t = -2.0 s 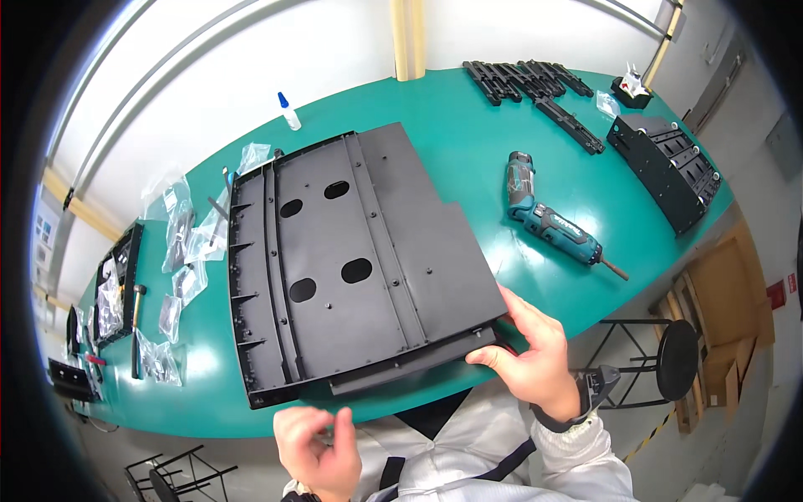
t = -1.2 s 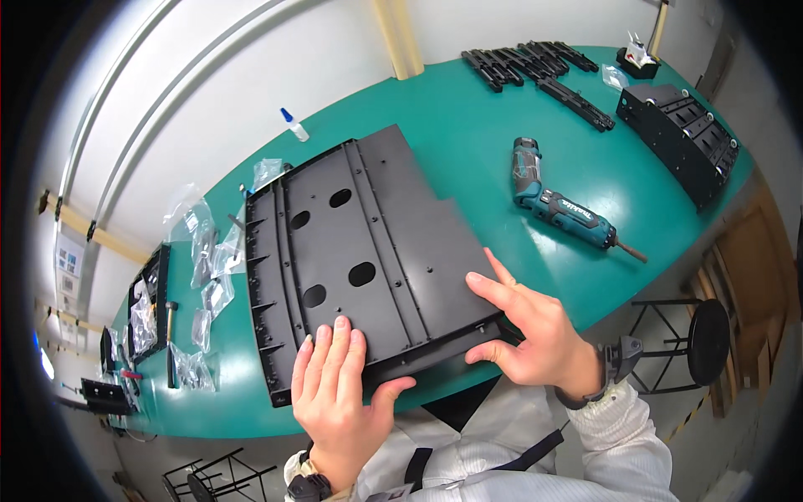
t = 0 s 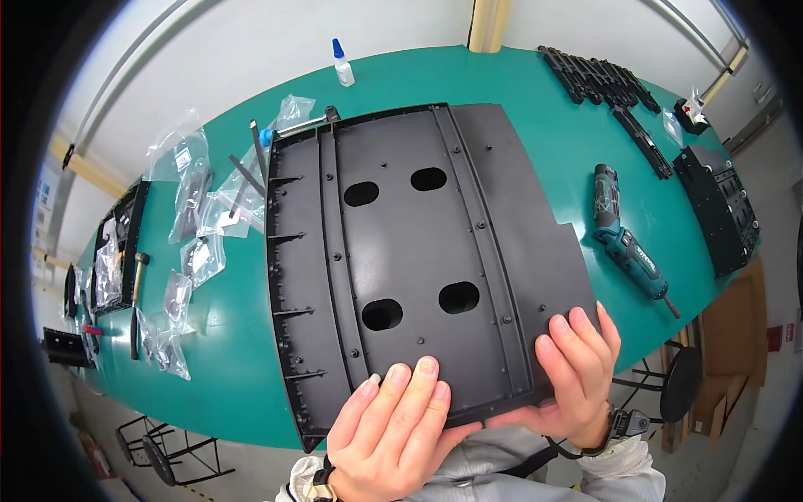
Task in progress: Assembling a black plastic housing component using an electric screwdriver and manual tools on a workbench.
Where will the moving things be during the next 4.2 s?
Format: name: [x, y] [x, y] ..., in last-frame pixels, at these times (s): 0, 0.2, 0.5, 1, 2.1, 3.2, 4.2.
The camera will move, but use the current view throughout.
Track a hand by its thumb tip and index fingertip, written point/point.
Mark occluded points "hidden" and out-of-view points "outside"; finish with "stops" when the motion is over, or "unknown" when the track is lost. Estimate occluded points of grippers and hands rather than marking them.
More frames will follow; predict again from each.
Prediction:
large black housing with four oval holes: [420, 261] [419, 262] [420, 261] [427, 261] [445, 276] [428, 272] [393, 298]
narrow black side cover strip: [496, 410] [501, 409] [509, 402] [507, 401] [499, 387] [494, 377] [510, 362]
left hand: [472, 415]/[438, 383] [465, 422]/[438, 385] [470, 422]/[436, 388] [465, 418]/[439, 384] [457, 406]/[424, 376] [416, 402]/[314, 372] [402, 407]/[254, 347]
right hand: [491, 419]/[545, 340] [500, 432]/[551, 370] [519, 418]/[510, 420] [519, 391]/[495, 405] [534, 388]/[578, 320] [551, 375]/[564, 305] [615, 311]/[614, 322]

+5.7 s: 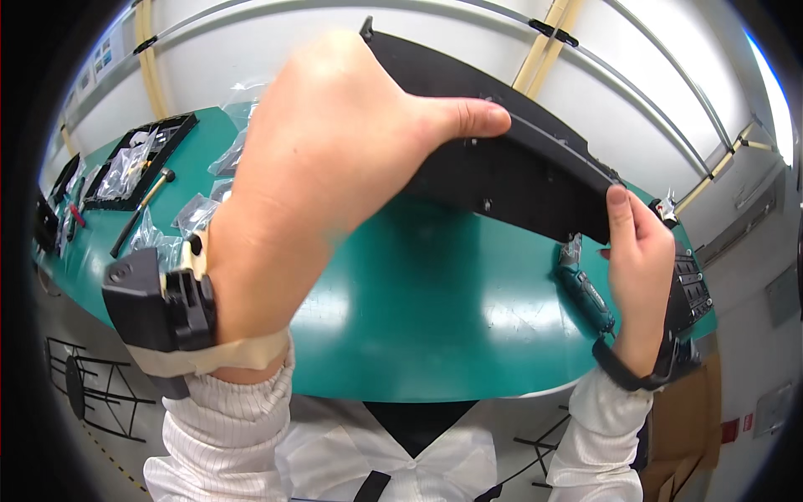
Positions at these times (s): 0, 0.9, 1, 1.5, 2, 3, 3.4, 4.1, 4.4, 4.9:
large black housing with four oval holes: [483, 144] [430, 185] [429, 184] [444, 248] [429, 255] stops
narrow black side cover strip: [558, 161] [583, 266] [580, 291] [559, 327] [540, 356] hidden hidden hidden hidden hidden
left hand: [495, 122]/[423, 108] [465, 266]/[443, 205] [465, 298]/[452, 230] [419, 379]/[425, 345] [402, 382]/[387, 355] [389, 389]/[392, 367] [383, 399]/[398, 365] [386, 392]/[390, 369] [387, 389]/[396, 364] [386, 399]/[397, 371]
right hand: [613, 185]/[611, 209] [568, 286]/[591, 251] [562, 301]/[587, 272] [533, 356]/[538, 348] [537, 361]/[529, 352] [534, 365]/[498, 365] [529, 362]/[495, 368] [522, 370]/[507, 355] [528, 365]/[506, 359] [523, 370]/[493, 348]

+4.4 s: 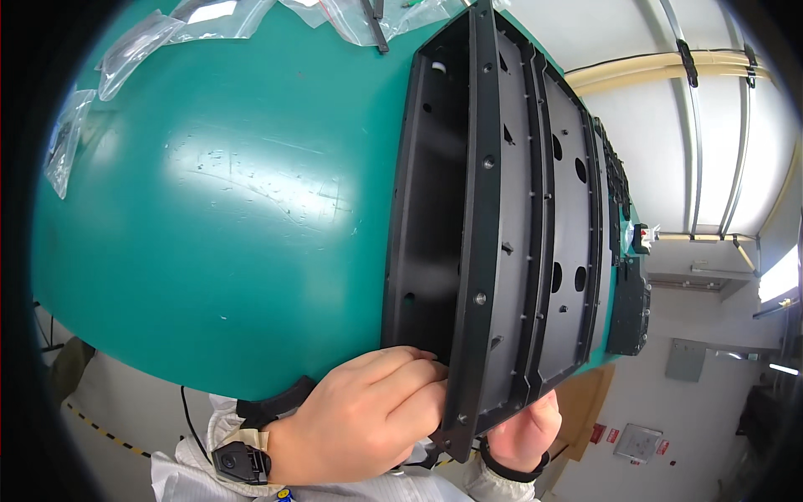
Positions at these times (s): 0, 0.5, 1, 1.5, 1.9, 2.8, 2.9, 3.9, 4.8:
large black housing with four oval holes: [496, 226] [494, 229] [502, 228] [492, 232] [507, 234] [502, 230] [498, 228] [520, 231] [469, 213]
narrow black side cover strip: hidden hidden hidden hidden hidden [514, 373] [510, 373] [509, 379] [466, 374]
left hand: [419, 411]/[447, 390] [412, 420]/[440, 394] [404, 414]/[441, 390] [427, 416]/[456, 392] [403, 419]/[428, 393] [413, 419]/[385, 338] [410, 419]/[378, 338] [425, 394]/[283, 356] [411, 404]/[233, 356]
right hand: [549, 384]/[528, 368] [553, 395]/[529, 362] [553, 400]/[528, 347] [547, 385]/[526, 357] [550, 393]/[520, 363] [497, 390]/[473, 381] [488, 394]/[468, 388] [521, 379]/[569, 312] [523, 401]/[544, 394]

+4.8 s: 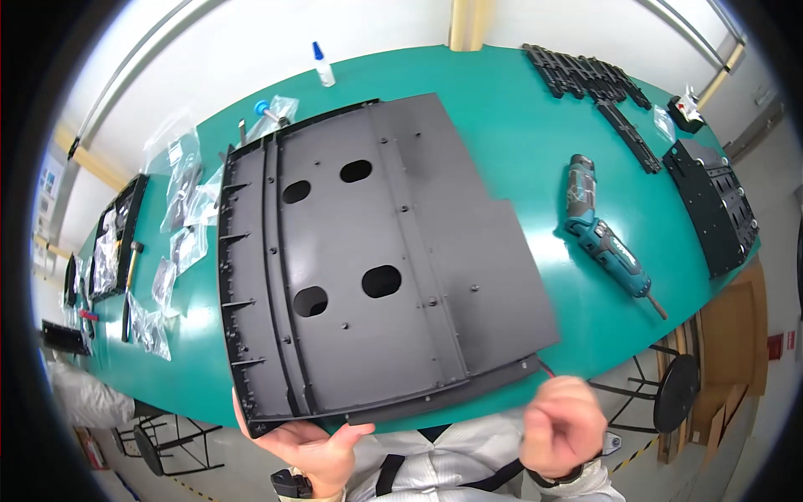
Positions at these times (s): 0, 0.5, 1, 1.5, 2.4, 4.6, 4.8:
narrow black side cover strip: [445, 395] [438, 390] [426, 385] [431, 385] [442, 385] [447, 392] [452, 393]
left hand: [375, 426]/[235, 394] [353, 420]/[232, 385] [346, 415]/[233, 378] [362, 417]/[236, 377] [364, 407]/[244, 380] [382, 430]/[367, 393] [384, 428]/[374, 394]
right hand: [522, 413]/[545, 399] [497, 370]/[484, 383] [483, 375]/[475, 378] [491, 368]/[472, 390] [459, 373]/[430, 391] [477, 382]/[444, 388] [480, 383]/[449, 388]

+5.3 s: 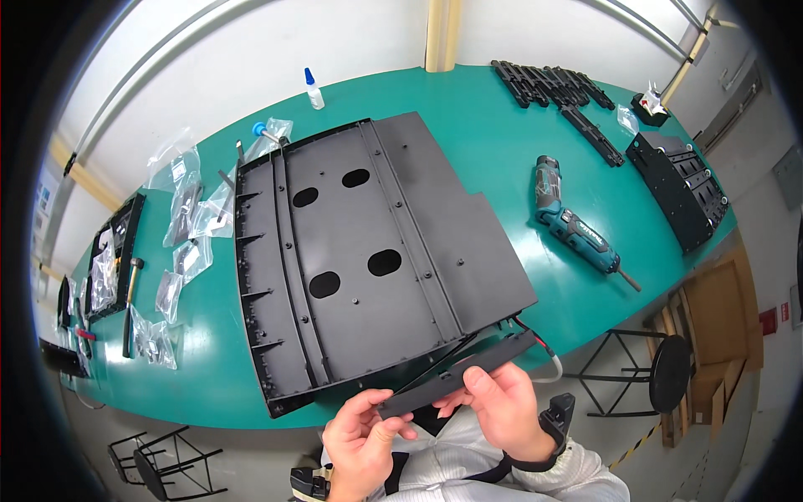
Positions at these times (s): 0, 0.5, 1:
narrow black side cover strip: [457, 375] [448, 365] [440, 369]
left hand: [395, 415]/[382, 390] [381, 403]/[371, 382] [368, 403]/[352, 384]
right hand: [474, 370]/[453, 373] [460, 365]/[446, 363] [448, 365]/[432, 366]

